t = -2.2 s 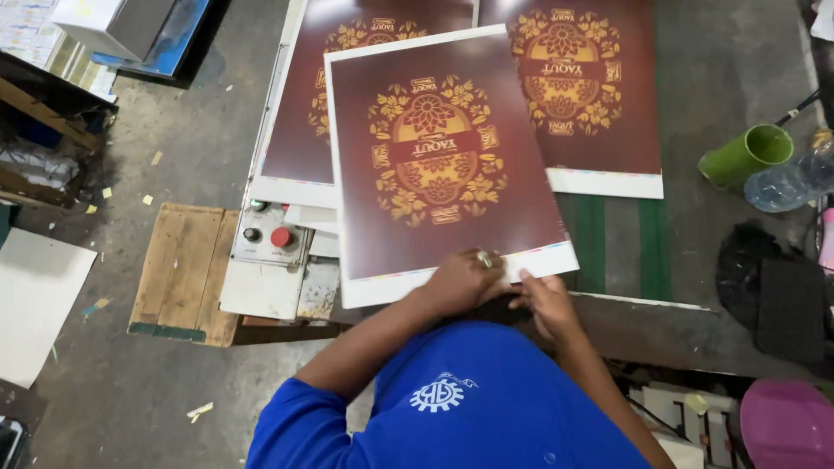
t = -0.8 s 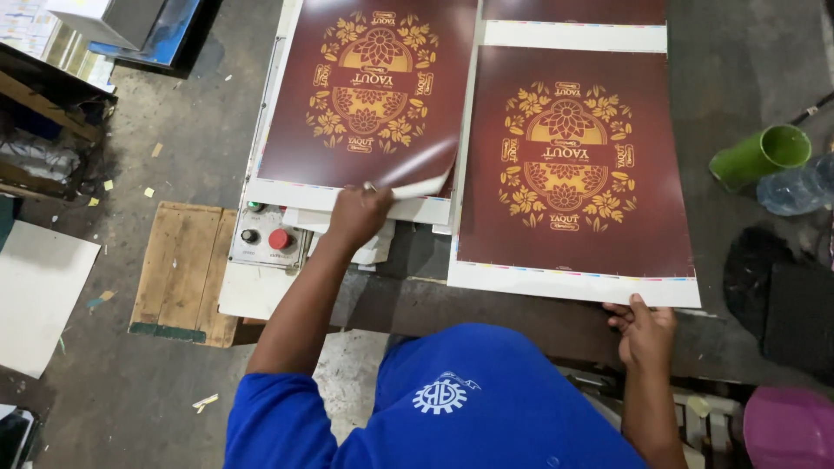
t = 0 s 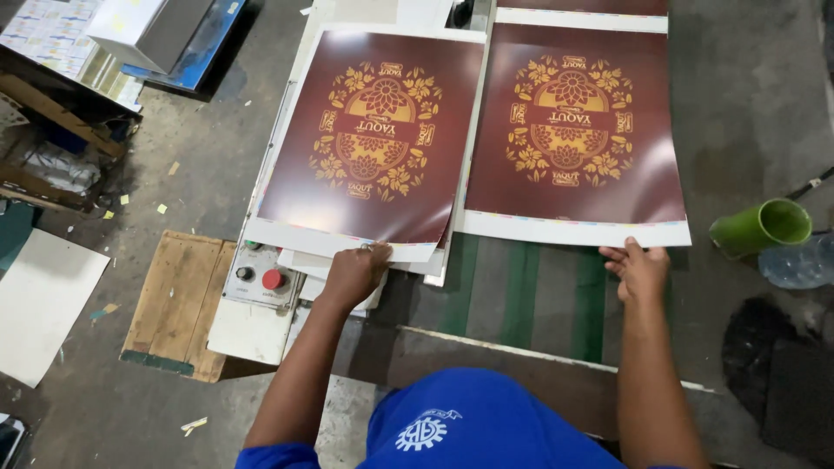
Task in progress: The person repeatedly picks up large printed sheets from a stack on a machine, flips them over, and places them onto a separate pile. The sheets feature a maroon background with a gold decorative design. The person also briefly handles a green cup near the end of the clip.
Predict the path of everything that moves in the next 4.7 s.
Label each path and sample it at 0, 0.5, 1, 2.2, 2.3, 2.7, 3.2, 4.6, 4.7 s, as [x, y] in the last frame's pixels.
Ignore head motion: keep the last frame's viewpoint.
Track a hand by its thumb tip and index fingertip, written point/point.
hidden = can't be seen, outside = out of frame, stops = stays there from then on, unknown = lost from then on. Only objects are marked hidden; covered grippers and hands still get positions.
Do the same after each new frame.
maroon and gold printed sheet: [571, 124] [573, 87] [573, 25] [573, 25] [573, 25] [573, 25] hidden hidden hidden
maroon and gold printed sheet: [374, 133] [383, 133] [442, 157] [550, 192] [551, 179] [553, 115] [500, 78] stops
maroon and gold printed sheet: hidden hidden [296, 174] [350, 152] [349, 148] [356, 144] [364, 169] [567, 144] [567, 130]
maroon and gold printed sheet: hidden hidden hidden hidden hidden hidden [258, 194] [335, 166] [330, 167]
left hand: [387, 261]/[385, 253] [383, 258]/[382, 249] [438, 279]/[443, 258] [359, 246]/[354, 248] [361, 259]/[357, 251] [357, 262]/[360, 252] [393, 283]/[395, 264] [376, 256]/[362, 259] [377, 265]/[360, 263]
right hand: [630, 238]/[631, 232] [624, 191]/[623, 185] [519, 273]/[513, 251] [637, 293]/[641, 284] [632, 282]/[633, 276] [622, 208]/[620, 202] [532, 264]/[530, 249] [629, 255]/[631, 248] [626, 237]/[624, 235]

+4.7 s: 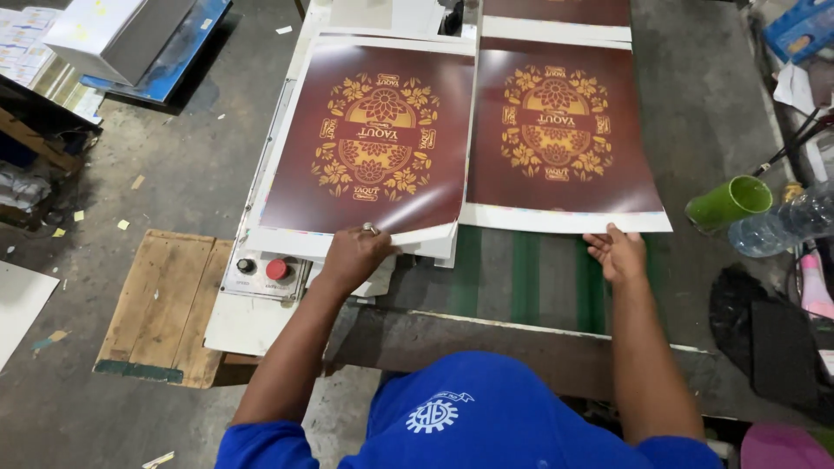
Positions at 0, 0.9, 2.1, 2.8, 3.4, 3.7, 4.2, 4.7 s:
maroon and gold printed sheet: [556, 126] [565, 47] [565, 47] hidden hidden hidden hidden hidden
maroon and gold printed sheet: [374, 138] [478, 180] [567, 151] [583, 63] stops
maroon and gold printed sheet: hidden [337, 136] [390, 144] [433, 181] [511, 174] [559, 182] [559, 147] [553, 116]
left hand: [397, 247]/[380, 246] [479, 292]/[476, 271] [407, 247]/[404, 246] [486, 311]/[491, 297] [399, 224]/[394, 209] [394, 249]/[371, 208] [379, 232]/[377, 231] [377, 234]/[375, 233]
right hand: [610, 223]/[606, 223] [561, 288]/[562, 275] [619, 253]/[611, 251] [539, 304]/[529, 286] [617, 301]/[618, 291] [659, 319]/[660, 312] [653, 271]/[653, 264] [642, 224]/[642, 219]

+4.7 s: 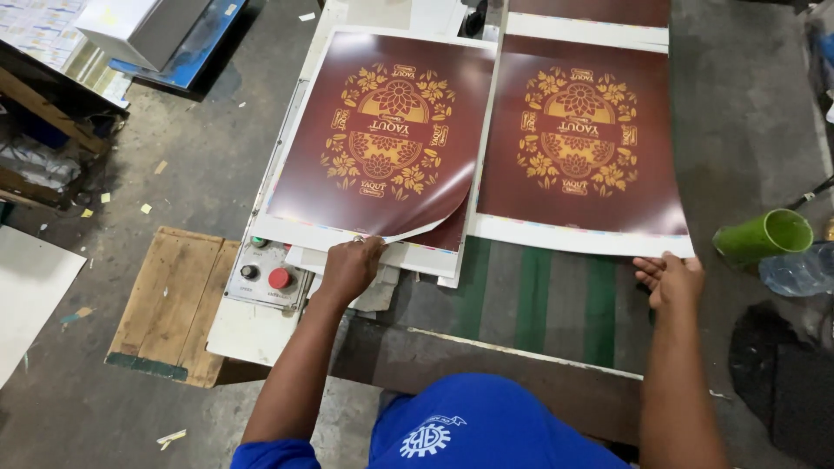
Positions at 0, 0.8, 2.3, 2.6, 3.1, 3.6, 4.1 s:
maroon and gold printed sheet: [579, 134] [595, 79] [595, 79] hidden hidden hidden hidden
maroon and gold printed sheet: [386, 133] [458, 203] [583, 154] [588, 104] [595, 51] stops
maroon and gold printed sheet: hidden [324, 141] [393, 135] [397, 125] [402, 122] [468, 187] [598, 202]
left hand: [382, 248]/[379, 247] [472, 325]/[474, 306] [393, 249]/[393, 249] [391, 250]/[393, 249] [388, 245]/[394, 232] [489, 313]/[487, 299] [427, 266]/[418, 230]
right hand: [667, 252]/[667, 245] [546, 311]/[541, 299] [640, 258]/[642, 253] [641, 208]/[639, 202] [603, 218]/[604, 209] [545, 304]/[546, 293] [668, 332]/[676, 322]

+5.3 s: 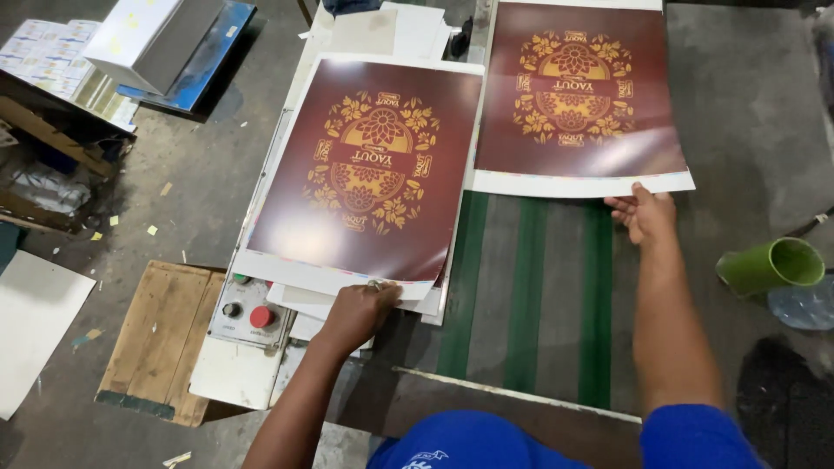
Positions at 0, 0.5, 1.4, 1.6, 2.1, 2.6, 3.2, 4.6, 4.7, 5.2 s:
maroon and gold printed sheet: [370, 164] [400, 204] [551, 228] [559, 224] [572, 138] [574, 74] [574, 74] hidden hidden hidden
maroon and gold printed sheet: hidden [361, 173] [361, 173] [361, 173] [362, 169] [369, 166] [394, 192] [592, 107] [590, 99] [590, 99]
maroon and gold printed sheet: hidden hidden hidden hidden hidden hidden [424, 289] [387, 168] [384, 167] [434, 233]
left hand: [393, 304]/[394, 297] [458, 337]/[463, 326] [387, 312]/[371, 266] [378, 307]/[369, 269] [352, 285]/[355, 281] [343, 305]/[356, 293] [372, 278]/[383, 276] [378, 301]/[386, 288] [359, 289]/[366, 275] [481, 373]/[489, 350]
right hand: [636, 183]/[627, 185] [498, 315]/[487, 292] [647, 368]/[653, 355] [658, 359]/[662, 346] [664, 245]/[668, 239] [636, 192]/[645, 189] [528, 347]/[524, 322] [626, 211]/[614, 208] [623, 220]/[617, 212] [500, 337]/[494, 333]

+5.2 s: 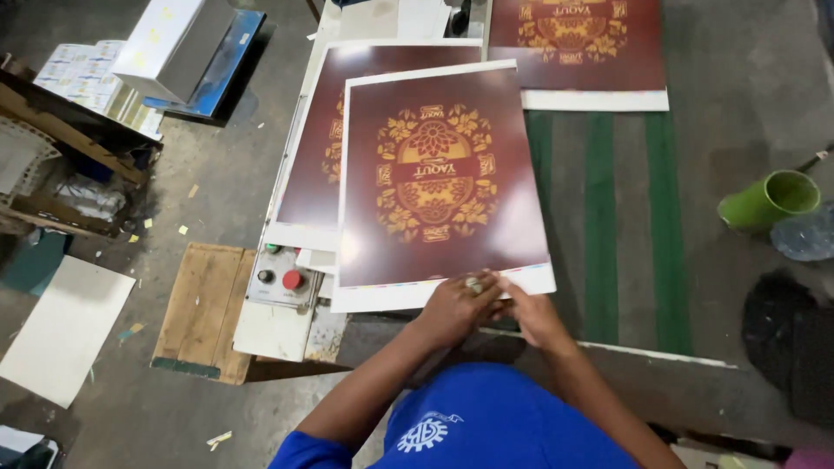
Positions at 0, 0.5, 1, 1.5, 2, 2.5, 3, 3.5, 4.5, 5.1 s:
maroon and gold printed sheet: [435, 177] [541, 184] [537, 158] [537, 140] [584, 76] outside outside outside hidden hidden
maroon and gold printed sheet: [315, 143] [315, 143] [315, 143] [315, 143] [428, 73] [403, 29] [342, 28] [526, 81] outside outside
maroon and gold printed sheet: hidden hidden hidden hidden hidden hidden [295, 124] [295, 124] [377, 99] [379, 111]
left hand: [491, 306]/[497, 284] [428, 288]/[412, 244] [419, 275]/[402, 241] [407, 273]/[394, 241] [384, 255]/[387, 243] [380, 244]/[381, 231] [475, 255]/[470, 226] [406, 248]/[383, 204] [378, 227]/[383, 217] [359, 160]/[359, 164]
right hand: [511, 286]/[506, 285] [638, 304]/[642, 296] [626, 271]/[630, 262] [623, 254]/[626, 244] [656, 172]/[664, 163] [621, 67]/[624, 69] [497, 255]/[484, 266] [653, 218]/[660, 204] [615, 143]/[626, 138] [543, 224]/[538, 210]

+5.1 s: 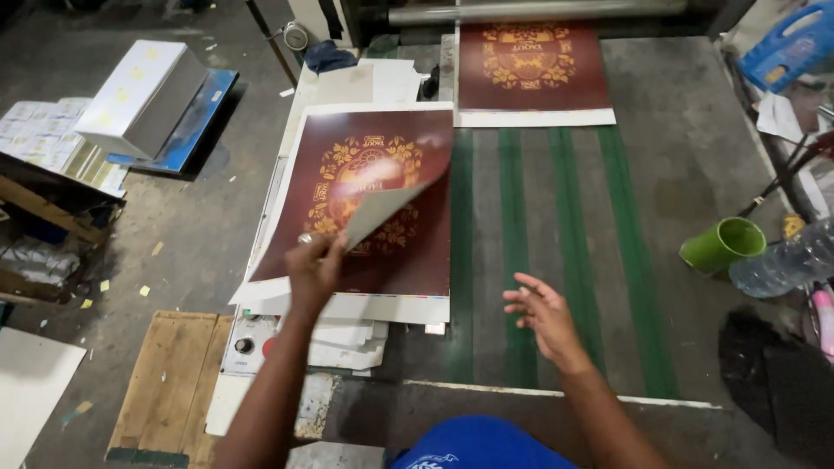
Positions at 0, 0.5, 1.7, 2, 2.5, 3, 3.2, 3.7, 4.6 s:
maroon and gold printed sheet: [365, 193] [497, 197] [516, 98] [516, 98] [516, 98] hidden hidden hidden hidden
maroon and gold printed sheet: [407, 267] [407, 267] [400, 213] [448, 242] [562, 253] [555, 191] [558, 180] stops
maroon and gold printed sheet: hidden hidden [290, 226] [290, 226] [290, 226] [376, 215] [379, 214] [445, 261] [556, 268]
maroon and gold printed sheet: hidden hidden hidden hidden hidden hidden hidden [310, 226] [374, 215]
left hand: [344, 238]/[343, 241] [433, 321]/[419, 288] [450, 331]/[455, 308] [446, 347]/[443, 321] [374, 332]/[376, 305] [373, 324]/[377, 315] [357, 313]/[362, 304] [483, 372]/[483, 352] [386, 311]/[386, 309]
right hand: [526, 291]/[518, 276] [577, 292]/[584, 279] [492, 323]/[482, 319] [559, 317]/[563, 301] [654, 353]/[660, 342] [593, 267]/[590, 265] [578, 292]/[581, 284] [525, 349]/[520, 338] [635, 397]/[637, 386]

